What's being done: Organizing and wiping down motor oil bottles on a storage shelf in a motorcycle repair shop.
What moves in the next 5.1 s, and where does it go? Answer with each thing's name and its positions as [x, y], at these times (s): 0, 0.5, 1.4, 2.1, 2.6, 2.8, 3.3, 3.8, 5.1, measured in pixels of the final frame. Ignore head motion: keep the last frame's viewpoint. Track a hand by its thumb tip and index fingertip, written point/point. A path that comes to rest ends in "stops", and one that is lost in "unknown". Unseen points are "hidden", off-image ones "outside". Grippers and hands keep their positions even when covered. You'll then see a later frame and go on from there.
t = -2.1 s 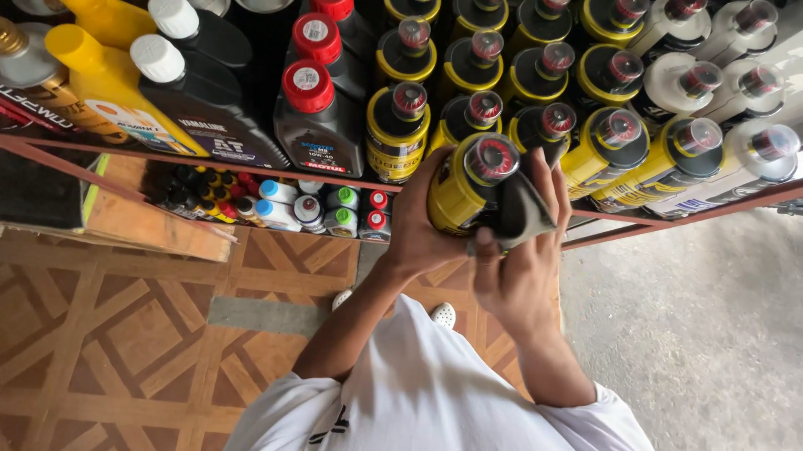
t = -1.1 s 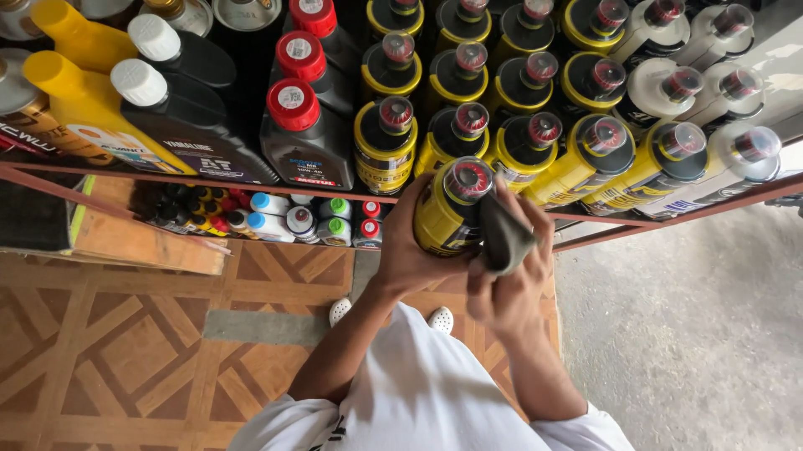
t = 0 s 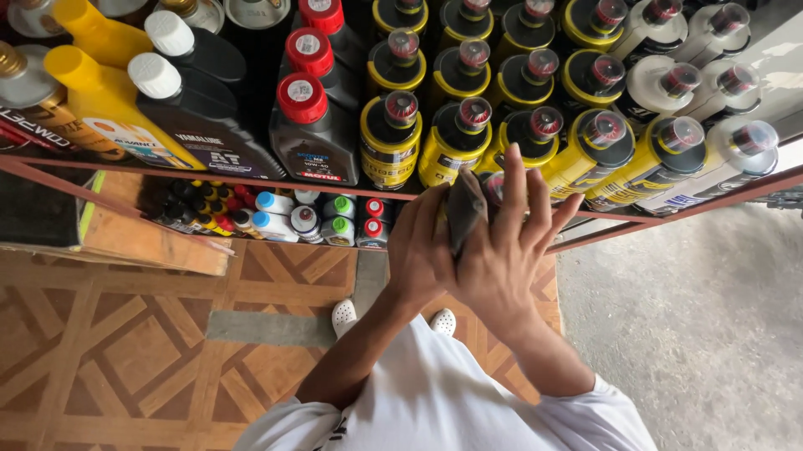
yellow and black oil bottle: [470, 210] [455, 218] [449, 213] [455, 246] [465, 197] [474, 194] [491, 261] [534, 281] outside
dark gray wiping cloth: [464, 210] [512, 235] [503, 217] [503, 212] [474, 271] [458, 290] [566, 195] [551, 213] hidden
left hand: [464, 226]/[452, 190] [475, 256]/[438, 184] [476, 255]/[429, 183] [462, 300]/[459, 233] [486, 247]/[461, 181] [488, 252]/[467, 171] [473, 295]/[498, 257] [497, 316]/[509, 273] outside
right hand: [437, 220]/[465, 176] [497, 247]/[490, 200] [480, 217]/[485, 179] [492, 227]/[474, 204] [483, 272]/[477, 246] [496, 266]/[465, 260] [571, 293]/[545, 211] [594, 311]/[544, 249] outside

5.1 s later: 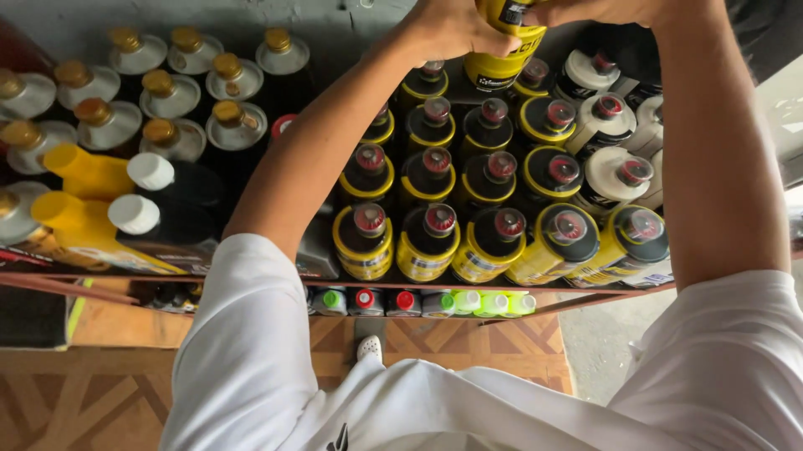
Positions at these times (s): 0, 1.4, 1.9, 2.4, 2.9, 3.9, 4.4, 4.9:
yellow and black oil bottle: [504, 38] [476, 66] [478, 71] [478, 71] [477, 73] [479, 83] stops
dark gray wiping cloth: hidden hidden hidden hidden hidden hidden [670, 243] [583, 242]
left hand: [511, 52]/[506, 15] [462, 100]/[442, 64] [467, 98]/[442, 69] [463, 103]/[449, 67] [460, 101]/[446, 69] [491, 39]/[456, 65] [526, 310]/[551, 294] [529, 361]/[533, 351]
right hand: [530, 24]/[536, 4] [490, 90]/[503, 68] [492, 81]/[492, 77] [491, 74]/[498, 76] [486, 78]/[496, 82] [635, 11]/[625, 26] [659, 250]/[663, 245] [538, 263]/[596, 213]

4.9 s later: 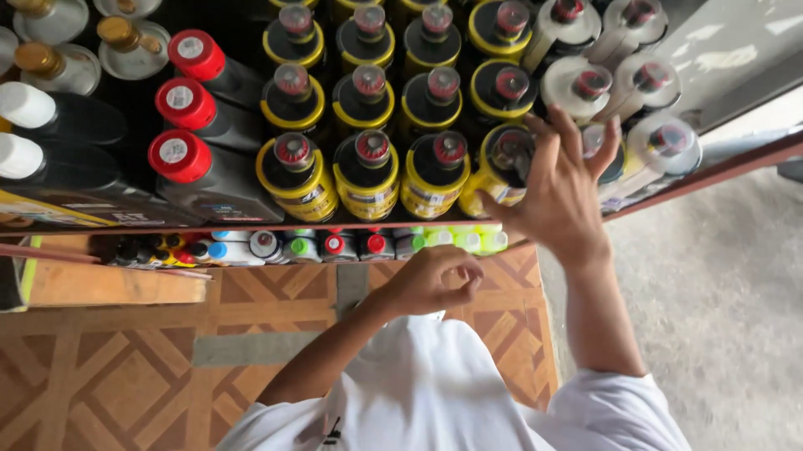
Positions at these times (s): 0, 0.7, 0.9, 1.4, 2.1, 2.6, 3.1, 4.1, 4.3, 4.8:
yellow and black oil bottle: [499, 170] [520, 187] [530, 202] [522, 280] [500, 247] [492, 240] [461, 236] [466, 226] [481, 242] [485, 234]
dark gray wiping cloth: [524, 160] [545, 185] [573, 212] [603, 266] [607, 257] [547, 281] [501, 313] [485, 308] [541, 261] [565, 250]
left hand: [475, 289]/[480, 279] [433, 318]/[450, 299] [447, 306]/[454, 259] [555, 358]/[544, 241] [546, 298]/[519, 234] [525, 287]/[504, 228] [498, 280]/[479, 219] [488, 242]/[471, 209] [504, 269]/[490, 219] [512, 257]/[491, 216]
right hand: [480, 188]/[536, 125] [481, 212]/[547, 166] [500, 231]/[573, 190] [541, 342]/[594, 251] [602, 280]/[588, 247] [497, 323]/[539, 262] [460, 349]/[512, 283] [454, 351]/[486, 286] [484, 327]/[522, 232] [499, 322]/[528, 231]

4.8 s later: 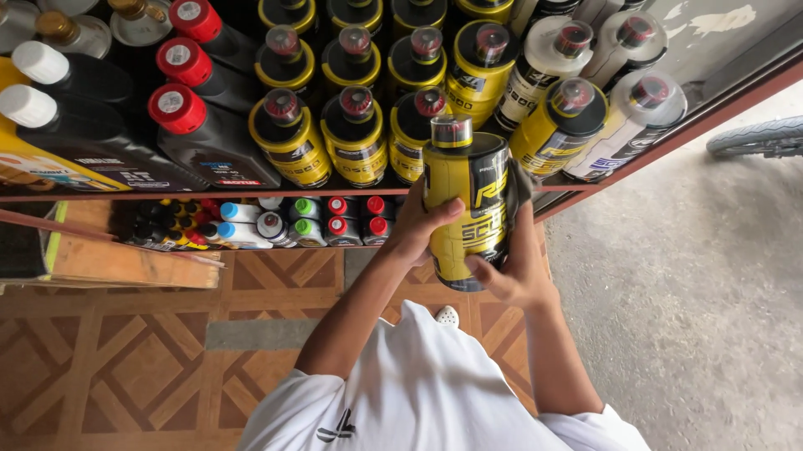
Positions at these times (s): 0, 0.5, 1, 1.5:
yellow and black oil bottle: [467, 204] [517, 209] [493, 198] [450, 176]
dark gray wiping cloth: [518, 190] [578, 191] [543, 227] [499, 233]
left hand: [475, 205]/[461, 174] [533, 216]/[511, 177] [509, 201]/[483, 164] [452, 186]/[452, 142]
right hand: [457, 259]/[486, 176] [516, 262]/[543, 175] [489, 292]/[533, 209] [488, 253]/[498, 189]

